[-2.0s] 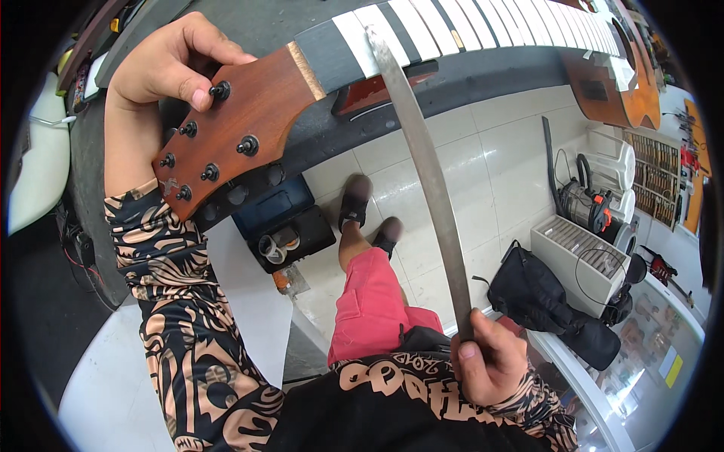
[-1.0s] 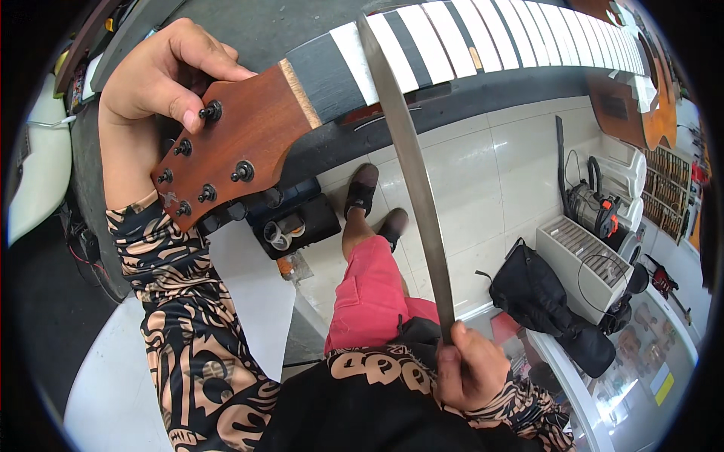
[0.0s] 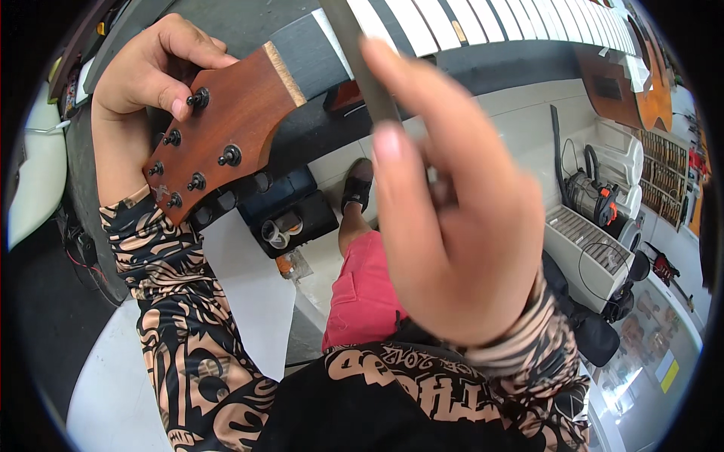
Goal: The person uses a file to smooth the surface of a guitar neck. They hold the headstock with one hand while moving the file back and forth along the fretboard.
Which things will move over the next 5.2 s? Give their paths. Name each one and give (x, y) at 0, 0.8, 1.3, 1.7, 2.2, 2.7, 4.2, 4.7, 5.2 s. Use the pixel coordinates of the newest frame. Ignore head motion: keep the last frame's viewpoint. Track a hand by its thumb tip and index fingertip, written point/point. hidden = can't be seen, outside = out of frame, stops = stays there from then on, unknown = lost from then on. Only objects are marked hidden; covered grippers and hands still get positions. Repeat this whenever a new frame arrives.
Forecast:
long metal file: (362, 68) (419, 168) (405, 186) (353, 58) (379, 130) (405, 156) (398, 167) (476, 144) (420, 183)
left hand: (171, 130)/(230, 63) (168, 129)/(223, 67) (169, 137)/(232, 73) (173, 143)/(234, 78) (175, 143)/(236, 81) (182, 141)/(244, 80) (177, 131)/(241, 71) (173, 136)/(239, 75) (171, 131)/(228, 64)
right hand: (397, 149)/(382, 64) (445, 337)/(452, 304) (443, 342)/(450, 314) (410, 154)/(379, 67) (439, 308)/(434, 259) (436, 327)/(440, 293) (441, 331)/(443, 296) (468, 332)/(483, 296) (448, 346)/(459, 317)

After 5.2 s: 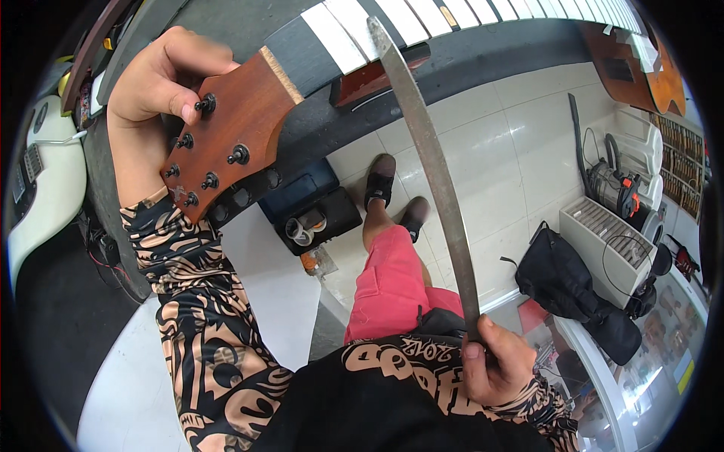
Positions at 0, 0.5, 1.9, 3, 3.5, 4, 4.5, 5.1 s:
long metal file: (437, 175) (428, 172) (456, 181) (378, 88) (419, 160) (360, 60) (377, 88) (405, 129)
left hand: (183, 134)/(235, 66) (186, 137)/(245, 74) (185, 140)/(242, 79) (184, 135)/(238, 72) (185, 138)/(242, 72) (185, 143)/(246, 80) stops
right hand: (466, 343)/(476, 313) (463, 340)/(467, 310) (476, 341)/(482, 315) (441, 204)/(409, 135) (473, 331)/(474, 301) (429, 168)/(395, 83) (438, 217)/(416, 146) (463, 302)/(463, 262)

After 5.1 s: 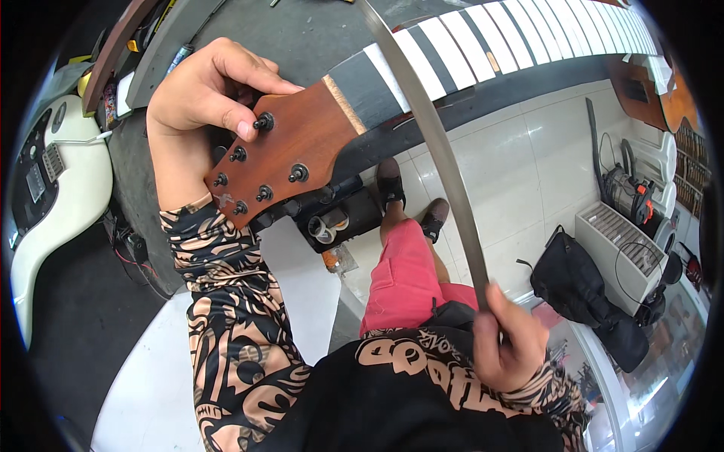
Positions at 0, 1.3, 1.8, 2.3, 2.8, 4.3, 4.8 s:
long metal file: (439, 147) (460, 177) (455, 192) (409, 75) (424, 135) (425, 72) (495, 167)
left hand: (241, 148)/(295, 93) (231, 142)/(279, 78) (229, 142)/(282, 82) (232, 154)/(288, 94) (238, 168)/(300, 106) (246, 169)/(308, 106) (239, 143)/(293, 88)
right hand: (484, 304)/(487, 269) (495, 334)/(498, 305) (489, 341)/(494, 315) (460, 155)/(423, 80) (483, 300)/(485, 258) (483, 187)/(470, 106) (518, 325)/(527, 300)

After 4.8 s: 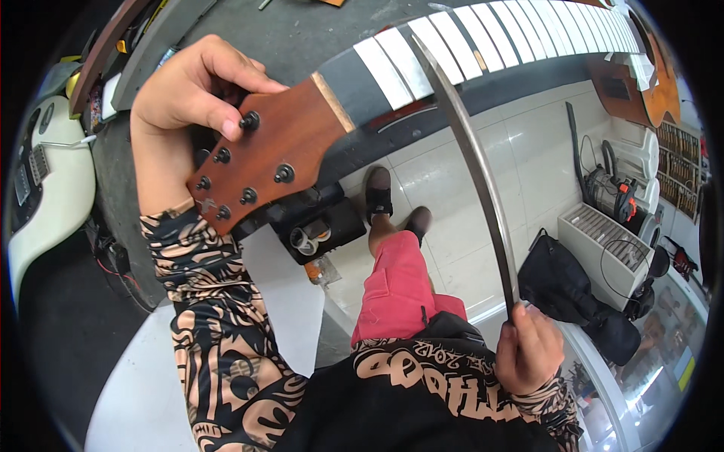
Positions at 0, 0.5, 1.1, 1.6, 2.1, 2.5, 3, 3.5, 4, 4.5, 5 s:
long metal file: (478, 169) (471, 181) (436, 88) (451, 117) (468, 141) (425, 78) (466, 164) (460, 183) (413, 87) (427, 93) (489, 127)
left hand: (223, 147)/(277, 92) (211, 137)/(261, 84) (221, 136)/(272, 85) (219, 140)/(271, 88) (222, 135)/(268, 83) (218, 136)/(264, 83) (213, 136)/(254, 87) (203, 137)/(250, 87) (210, 138)/(257, 83) (226, 134)/(273, 85) (216, 131)/(256, 84)
right hand: (508, 325)/(517, 299) (498, 339)/(499, 315) (484, 213)/(461, 143) (480, 249)/(474, 189) (492, 302)/(494, 264) (471, 169)/(449, 96) (503, 330)/(506, 301) (493, 337)/(498, 312) (464, 196)/(441, 126) (468, 212)/(452, 145) (502, 287)/(512, 246)

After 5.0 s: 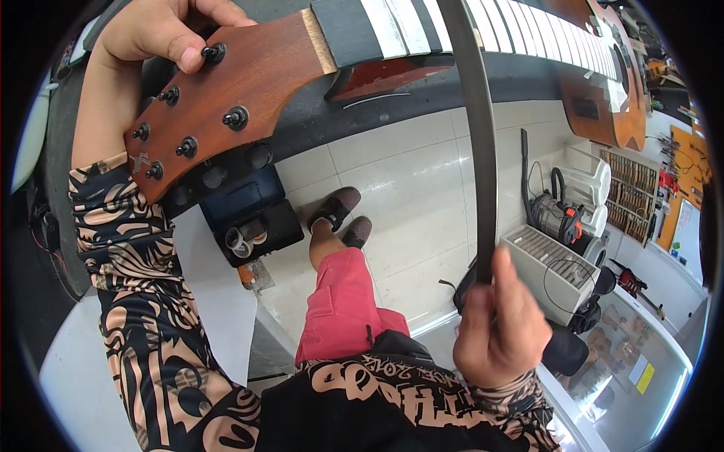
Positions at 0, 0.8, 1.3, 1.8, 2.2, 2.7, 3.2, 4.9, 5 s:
long metal file: (481, 119) (461, 143) (439, 138) (417, 86) (426, 111) (406, 30) (433, 193) (418, 110) (417, 126)
left hand: (183, 76)/(239, 39) (171, 59)/(223, 15) (178, 72)/(236, 33) (187, 91)/(253, 49) (185, 87)/(260, 45) (177, 97)/(248, 46) (162, 90)/(232, 41) (383, 77)/outside (390, 77)/outside
right hand: (477, 288)/(499, 239) (460, 325)/(475, 290) (456, 328)/(470, 291) (450, 248)/(457, 193) (460, 297)/(469, 257) (450, 136)/(437, 50) (467, 349)/(475, 324) (449, 251)/(455, 194) (452, 290)/(461, 245)

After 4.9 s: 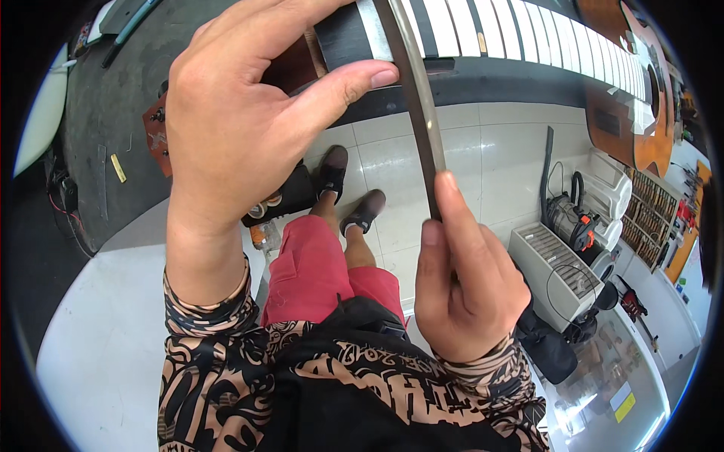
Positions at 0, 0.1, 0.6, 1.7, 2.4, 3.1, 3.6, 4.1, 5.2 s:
long metal file: (421, 107) (422, 120) (418, 97) (427, 96) (458, 164) (455, 89) (442, 52) (482, 181) (402, 195)
left hand: (381, 79)/outside (388, 79)/outside (370, 74)/outside (382, 75)/outside (359, 73)/outside (379, 76)/outside (389, 65)/outside (386, 56)/outside (362, 84)/outside
right hand: (437, 247)/(445, 196) (437, 282)/(447, 243) (437, 242)/(444, 186) (441, 250)/(448, 195) (444, 319)/(454, 295) (445, 265)/(455, 208) (467, 191)/(484, 115) (455, 332)/(468, 298) (407, 349)/(418, 323)

